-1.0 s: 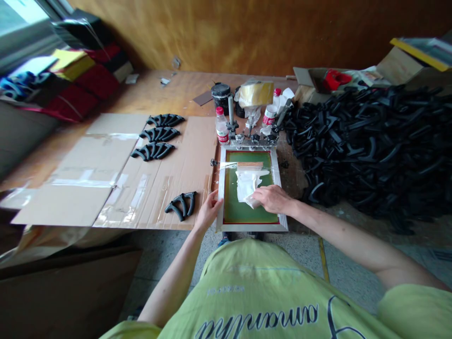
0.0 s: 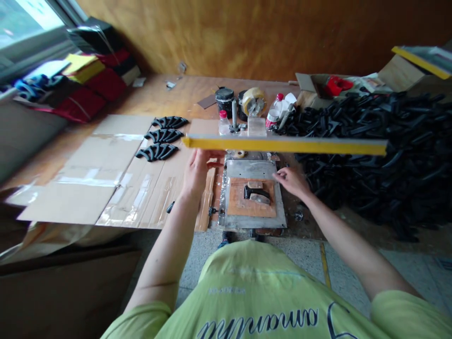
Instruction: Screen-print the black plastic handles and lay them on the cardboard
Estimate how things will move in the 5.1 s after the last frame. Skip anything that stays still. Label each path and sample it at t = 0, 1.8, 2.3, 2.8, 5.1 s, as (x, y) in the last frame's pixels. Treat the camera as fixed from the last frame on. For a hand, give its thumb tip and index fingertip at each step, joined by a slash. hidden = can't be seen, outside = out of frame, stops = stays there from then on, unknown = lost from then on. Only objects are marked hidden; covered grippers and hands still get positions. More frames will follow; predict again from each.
aluminium screen-printing frame with green mesh: (272, 143) (258, 189) (253, 188) (253, 188) (278, 131)
ink-covered squeegee: (256, 127) (256, 127) (250, 190) (253, 202) hidden
left hand: (199, 140)/(215, 144) (210, 182)/(221, 183) (223, 201)/(218, 193) (223, 201)/(219, 194) (191, 180)/(193, 187)
right hand: (276, 173)/(279, 173) (287, 174)/(282, 166) (256, 192)/(254, 194) (258, 201)/(253, 202) (254, 193)/(246, 193)

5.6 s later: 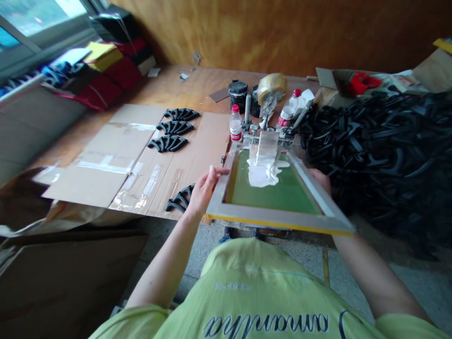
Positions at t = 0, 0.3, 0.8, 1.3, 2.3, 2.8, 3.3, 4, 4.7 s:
aluminium screen-printing frame with green mesh: (270, 185) (260, 188) (260, 188) (262, 189) (292, 130) stops
ink-covered squeegee: (267, 148) (261, 170) (265, 196) (254, 172) hidden hidden hidden hidden hidden
black plastic handle: hidden hidden hidden hidden (229, 198) (193, 203) (169, 207) stops
black plastic handle: (186, 197) (186, 197) (186, 197) (186, 197) (186, 197) (186, 197) (186, 197) (184, 187) (208, 166)
black plastic handle: hidden hidden hidden hidden hidden (319, 185) (263, 191) (258, 191) (258, 191)
left hand: (216, 168)/(228, 171) (231, 197)/(226, 187) (230, 197)/(228, 193) (229, 195)/(225, 186) (235, 199)/(236, 206) unknown
right hand: (298, 174)/(290, 169) (263, 174)/(264, 162) (267, 197)/(262, 199) (261, 179)/(256, 165) (260, 199)/(260, 197) (318, 186)/(318, 184) (268, 193)/(260, 190) (266, 194)/(255, 190) (267, 195)/(255, 190)

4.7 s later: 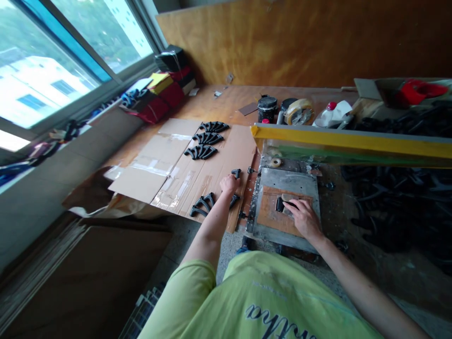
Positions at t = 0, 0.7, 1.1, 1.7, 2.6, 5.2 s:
black plastic handle: (211, 199) (210, 199) (208, 200) (209, 199) (196, 175) (193, 168)
black plastic handle: (206, 203) (203, 204) (202, 205) (202, 204) (189, 177) (188, 170)
black plastic handle: (199, 211) (199, 211) (197, 211) (197, 212) (183, 181) (182, 172)
nested pair of black plastic handles: (232, 200) (224, 197) (222, 198) (220, 196) (205, 176) (202, 168)
left hand: (239, 179)/(235, 180) (228, 205)/(223, 200) (227, 206)/(218, 201) (225, 204)/(213, 200) (206, 186)/(201, 181) unknown
right hand: (295, 211)/(282, 204) (293, 210)/(283, 204) (292, 210)/(283, 204) (293, 210)/(283, 204) (293, 210)/(283, 202) (323, 144)/(323, 141)

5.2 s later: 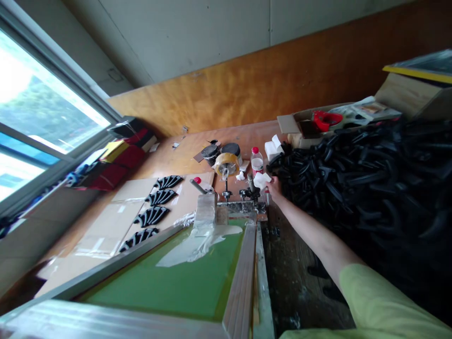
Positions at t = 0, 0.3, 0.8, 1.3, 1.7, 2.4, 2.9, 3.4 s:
black plastic handle: hidden hidden (187, 325) outside outside outside outside outside
white tissue: (262, 181) (274, 198) (214, 296) (189, 306) (190, 311) (189, 313) (177, 321) (186, 308)
right hand: (265, 182)/(266, 178) (276, 196)/(277, 196) (223, 303)/(216, 294) (199, 327)/(185, 319) (201, 326)/(187, 315) (193, 321)/(198, 317) (179, 325)/(188, 321) (192, 314)/(195, 321)

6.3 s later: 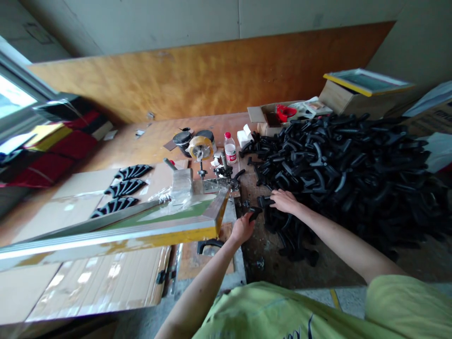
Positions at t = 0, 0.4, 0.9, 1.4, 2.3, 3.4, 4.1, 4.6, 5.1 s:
aluminium screen-printing frame with green mesh: (155, 221) (155, 221) (155, 221) (155, 221) (168, 262) (199, 246) (147, 262) (135, 218) (135, 218)
ink-covered squeegee: (182, 184) (182, 184) (182, 184) (182, 184) (182, 184) (182, 259) (161, 214) stops
black plastic handle: (210, 244) (210, 244) (210, 244) (210, 244) (210, 244) (210, 244) (210, 244) (185, 256) (131, 265)
left hand: (252, 222)/(253, 215) (249, 234)/(251, 227) (215, 259)/(217, 256) (203, 266)/(208, 261) (116, 257)/(143, 252) (170, 267)/(174, 249) (92, 247)/(129, 234) (174, 276)/(191, 277) (138, 265)/(133, 274)
right hand: (271, 205)/(273, 203) (268, 206)/(269, 200) (241, 181)/(237, 175) (259, 188)/(261, 187) (233, 208)/(237, 203) (203, 251)/(202, 253) unknown

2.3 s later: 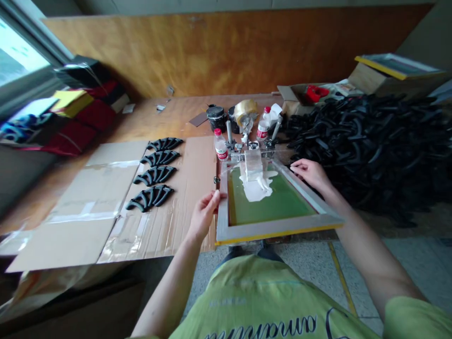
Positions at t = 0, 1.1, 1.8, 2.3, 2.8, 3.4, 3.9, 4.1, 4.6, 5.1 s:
aluminium screen-printing frame with green mesh: (265, 195) (257, 200) (270, 183) (270, 144) (270, 144) (270, 144) (270, 144) (270, 144) (270, 144) (263, 190)
ink-covered squeegee: (254, 164) (260, 202) (255, 158) stops
black plastic handle: (260, 201) (260, 201) (260, 201) (245, 208) (188, 219) stops
black plastic handle: hidden hidden hidden hidden hidden hidden hidden (302, 172) (254, 197) hidden
left hand: (218, 192)/(226, 196) (232, 216)/(225, 207) (209, 178)/(220, 177) (253, 214)/(258, 221) (193, 220)/(189, 227) (214, 214)/(220, 222) (213, 207)/(216, 210) (203, 210)/(207, 212) (196, 171)/(201, 169) (209, 189)/(220, 191)
right hand: (289, 168)/(289, 166) (262, 204)/(260, 206) unknown

